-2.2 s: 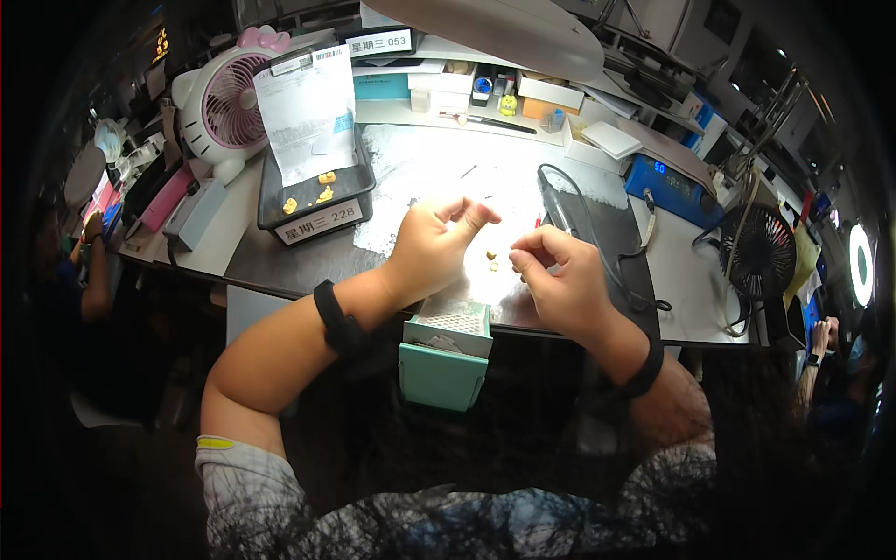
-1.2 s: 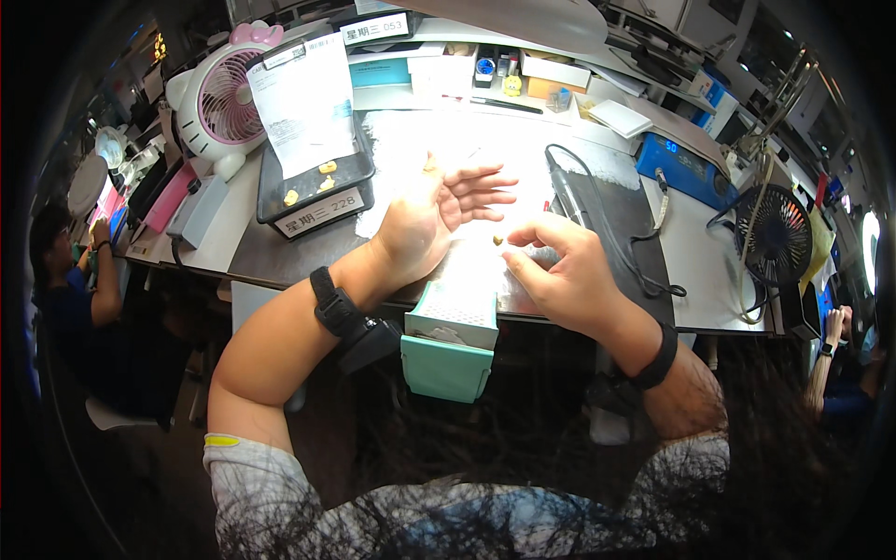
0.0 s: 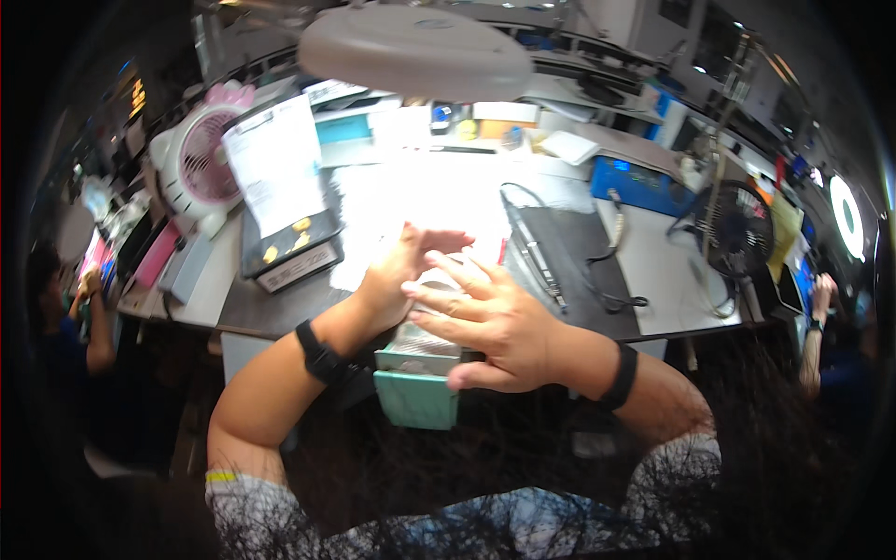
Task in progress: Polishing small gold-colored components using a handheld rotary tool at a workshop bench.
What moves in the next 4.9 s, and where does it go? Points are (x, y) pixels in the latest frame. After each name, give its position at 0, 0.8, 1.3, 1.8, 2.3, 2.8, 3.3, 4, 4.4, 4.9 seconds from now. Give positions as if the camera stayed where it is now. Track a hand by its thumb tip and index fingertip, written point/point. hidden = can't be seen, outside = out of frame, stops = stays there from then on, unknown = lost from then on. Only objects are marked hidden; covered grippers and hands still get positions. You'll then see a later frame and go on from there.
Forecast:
left hand: (408, 215)/(465, 237) (450, 257)/(455, 241) (467, 275)/(475, 262) (471, 269)/(476, 255) (472, 276)/(479, 256) (466, 276)/(472, 257) (476, 279)/(482, 256) (476, 274)/(478, 255) (476, 278)/(480, 261) (483, 277)/(490, 260)
right hand: (444, 385)/(422, 320) (467, 292)/(467, 278) (541, 364)/(544, 359) (608, 550)/(619, 558) outside (566, 538)/(561, 532) (560, 548)/(549, 547) (523, 500)/(501, 510) (489, 552)/outside outside

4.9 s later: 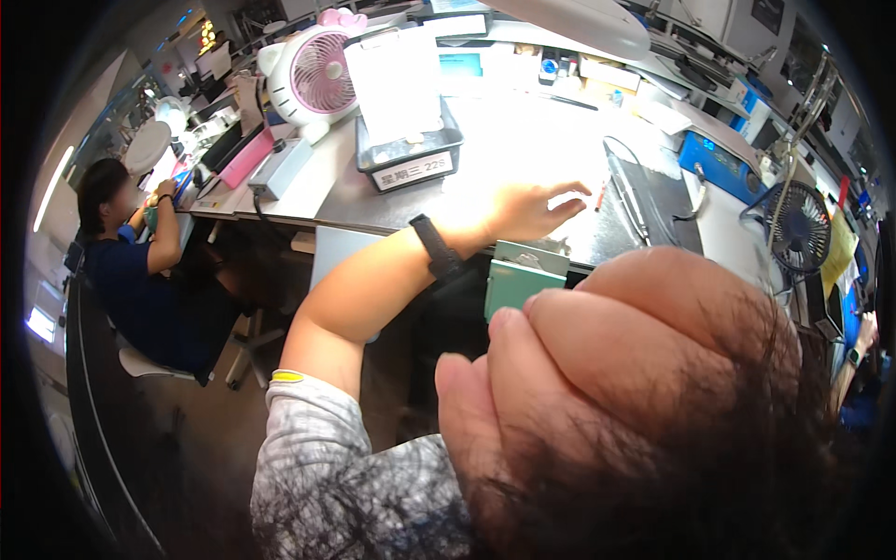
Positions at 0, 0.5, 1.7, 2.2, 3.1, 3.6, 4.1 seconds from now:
left hand: (581, 209)/(589, 196) (580, 212)/(587, 199) (576, 215)/(580, 200) (581, 212)/(583, 201) (569, 212)/(572, 199) stops
right hand: (489, 424)/(476, 419) (540, 407)/(539, 398) (604, 409)/(613, 404) (556, 397)/(562, 394) (597, 226)/(598, 218) (594, 230)/(591, 217) (591, 230)/(590, 218)

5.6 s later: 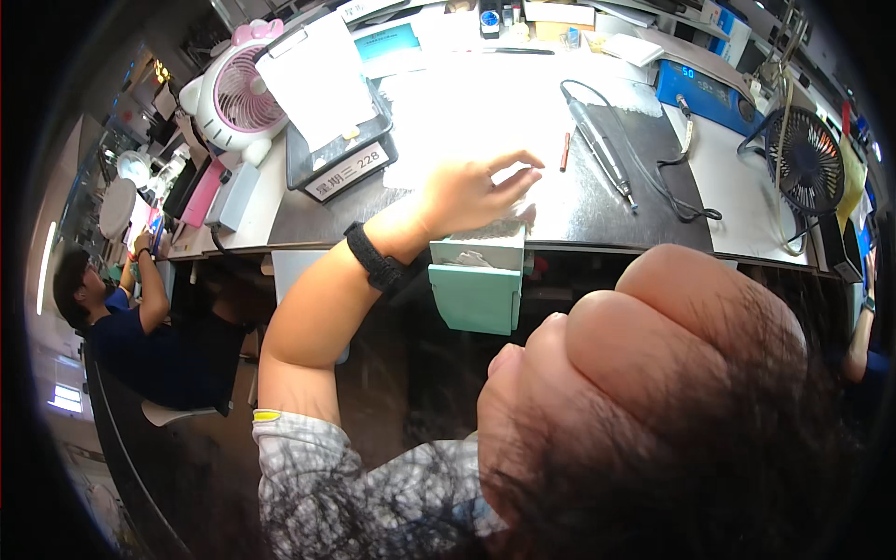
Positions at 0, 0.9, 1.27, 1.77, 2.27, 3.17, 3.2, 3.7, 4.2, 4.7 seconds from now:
left hand: (538, 184)/(538, 171) (535, 186)/(536, 174) (538, 180)/(539, 175) (521, 184)/(524, 168) (533, 194)/(537, 170) (528, 192)/(532, 168) (524, 193)/(527, 170) (516, 195)/(515, 180) (529, 183)/(529, 175) (517, 181)/(519, 174)
right hand: (517, 398)/(502, 388) (528, 398)/(513, 389) (557, 372)/(561, 368) (531, 165)/(526, 154) (514, 150)/(524, 150) (523, 169)/(517, 159) (519, 172)/(510, 161) (526, 220)/(530, 211) (562, 396)/(573, 387) (574, 382)/(578, 366)

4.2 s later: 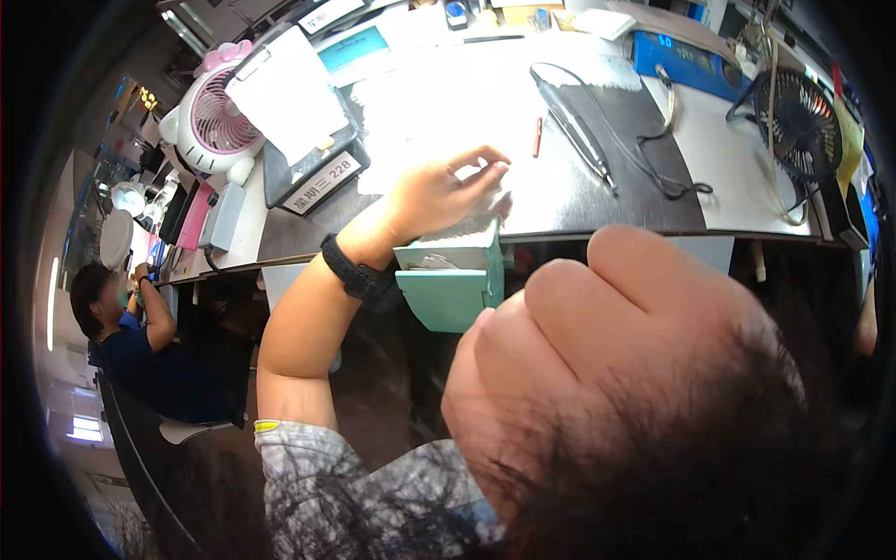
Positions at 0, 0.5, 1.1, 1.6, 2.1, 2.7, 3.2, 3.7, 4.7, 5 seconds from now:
left hand: (505, 172)/(505, 164) (493, 171)/(496, 164) (499, 170)/(499, 165) (502, 169)/(503, 163) (504, 173)/(506, 168) (487, 169)/(493, 163) (489, 171)/(493, 165) (483, 143)/(485, 134) (494, 164)/(495, 157) (494, 163)/(492, 150)
right hand: (524, 402)/(536, 393) (535, 388)/(537, 371) (555, 382)/(551, 350) (614, 340)/(607, 283) (514, 346)/(526, 332) (544, 370)/(559, 367) (536, 341)/(540, 326) (526, 92)/(531, 88) (507, 178)/(503, 170) (511, 152)/(512, 146)

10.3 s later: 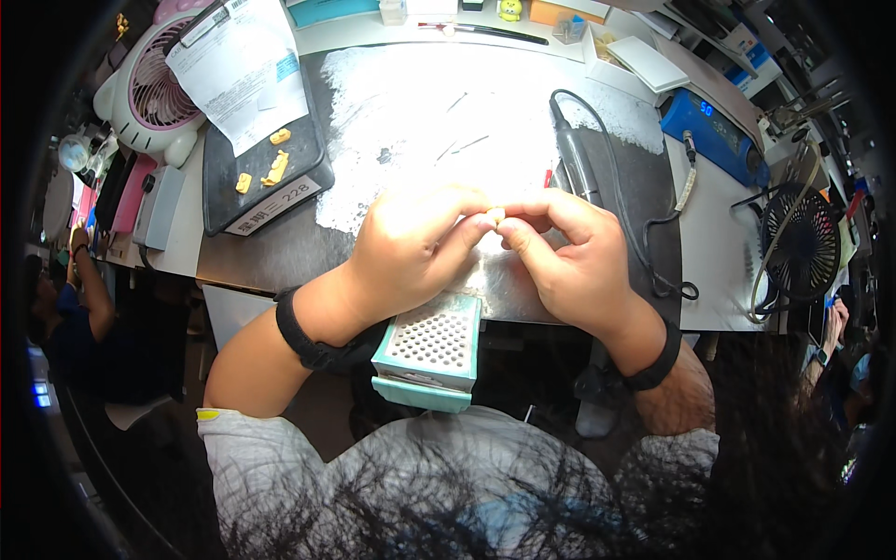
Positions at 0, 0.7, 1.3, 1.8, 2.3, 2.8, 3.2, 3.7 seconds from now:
small gold-colored tooth-shaped piece: (496, 216) (498, 216) (503, 220) (506, 216) (496, 223) (496, 223) (486, 236) (573, 162)
left hand: (489, 222)/(492, 210) (487, 219)/(492, 208) (495, 225)/(498, 219) (476, 198)/(468, 185) (384, 62)/(368, 56) (447, 117)/(463, 102) (447, 128)/(468, 102) (436, 161)/(464, 123)
right hand: (503, 228)/(501, 208) (508, 226)/(503, 203) (509, 231)/(507, 212) (509, 227)/(511, 213) (499, 232)/(509, 225) (501, 232)/(510, 226) (490, 243)/(495, 238) (570, 169)/(578, 162)

